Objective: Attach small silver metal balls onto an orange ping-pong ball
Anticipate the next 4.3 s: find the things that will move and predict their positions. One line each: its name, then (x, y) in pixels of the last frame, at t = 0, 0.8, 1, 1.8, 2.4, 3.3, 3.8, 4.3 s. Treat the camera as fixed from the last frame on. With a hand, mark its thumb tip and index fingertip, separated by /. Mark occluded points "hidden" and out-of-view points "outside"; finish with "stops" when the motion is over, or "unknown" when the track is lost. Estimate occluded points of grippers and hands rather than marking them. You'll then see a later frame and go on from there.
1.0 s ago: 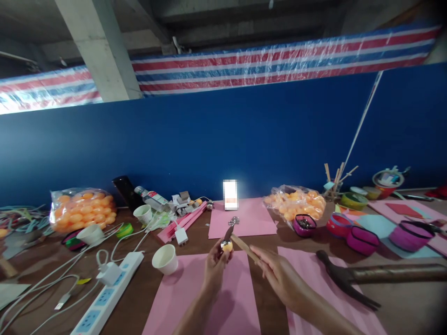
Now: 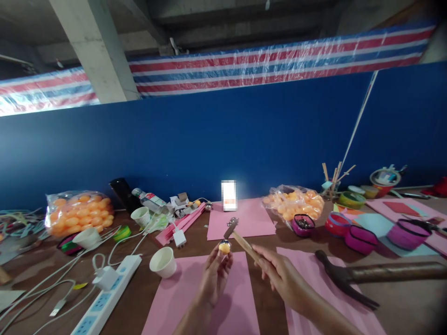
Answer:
small wooden-handled hammer: (254, 253) (278, 247) (282, 246) stops
orange ball with silver metal cap: (224, 248) (228, 241) (233, 242) (240, 235) stops
white paper cup: (163, 262) (163, 262) (163, 262) (163, 262) (163, 262) (152, 263) (145, 260) (152, 255)
left hand: (222, 252)/(222, 246) (229, 241)/(225, 236) (236, 243)/(231, 237) (237, 245)/(235, 234) (153, 294)/(152, 296) (144, 286)/(144, 293) (136, 281)/(138, 286) (137, 280)/(139, 285)

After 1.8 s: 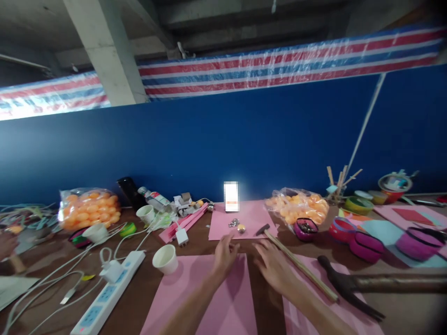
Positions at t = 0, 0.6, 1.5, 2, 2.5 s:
white paper cup: (166, 260) (166, 260) (155, 260) (148, 257) (155, 253)
left hand: (238, 246)/(237, 235) (155, 290)/(154, 292) (146, 281)/(147, 288) (139, 277)/(141, 282) (141, 276)/(142, 281)
right hand: (259, 259)/(253, 245) (189, 279)/(189, 249) (154, 272)/(160, 249) (149, 268)/(152, 246) (153, 263)/(159, 244)

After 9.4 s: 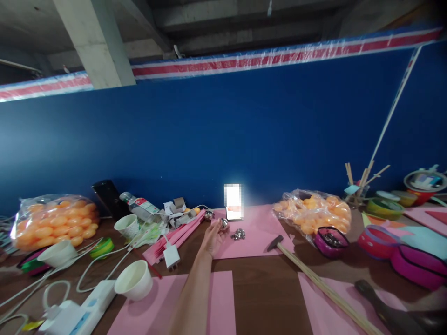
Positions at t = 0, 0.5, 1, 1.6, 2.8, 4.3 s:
left hand: (220, 220)/(223, 224) (220, 220)/(223, 222) (222, 222)/(224, 219) (231, 231)/(232, 219) stops

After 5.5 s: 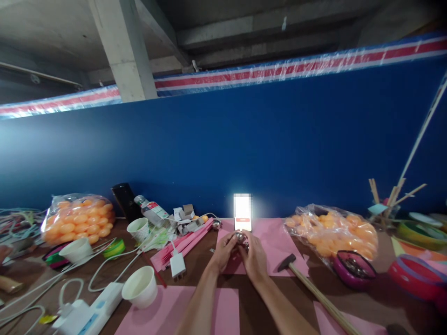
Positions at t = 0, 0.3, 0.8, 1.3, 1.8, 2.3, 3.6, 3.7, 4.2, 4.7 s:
small wooden-handled hammer: (318, 295) (318, 295) (318, 295) (318, 295) (318, 295) (318, 295) (268, 260) stops
left hand: (237, 236)/(243, 230) (241, 240)/(242, 230) (240, 238)/(245, 235) (243, 244)/(244, 234) (241, 240)/(245, 234) (236, 235)/(238, 228) (240, 240)/(237, 227) stops
right hand: (242, 245)/(242, 230) (243, 243)/(241, 232) (244, 245)/(240, 229) (243, 245)/(239, 231) (244, 244)/(239, 230) (240, 240)/(239, 219) (272, 262)/(264, 251) (272, 263)/(264, 249) (276, 262)/(269, 244) (277, 264)/(266, 245)

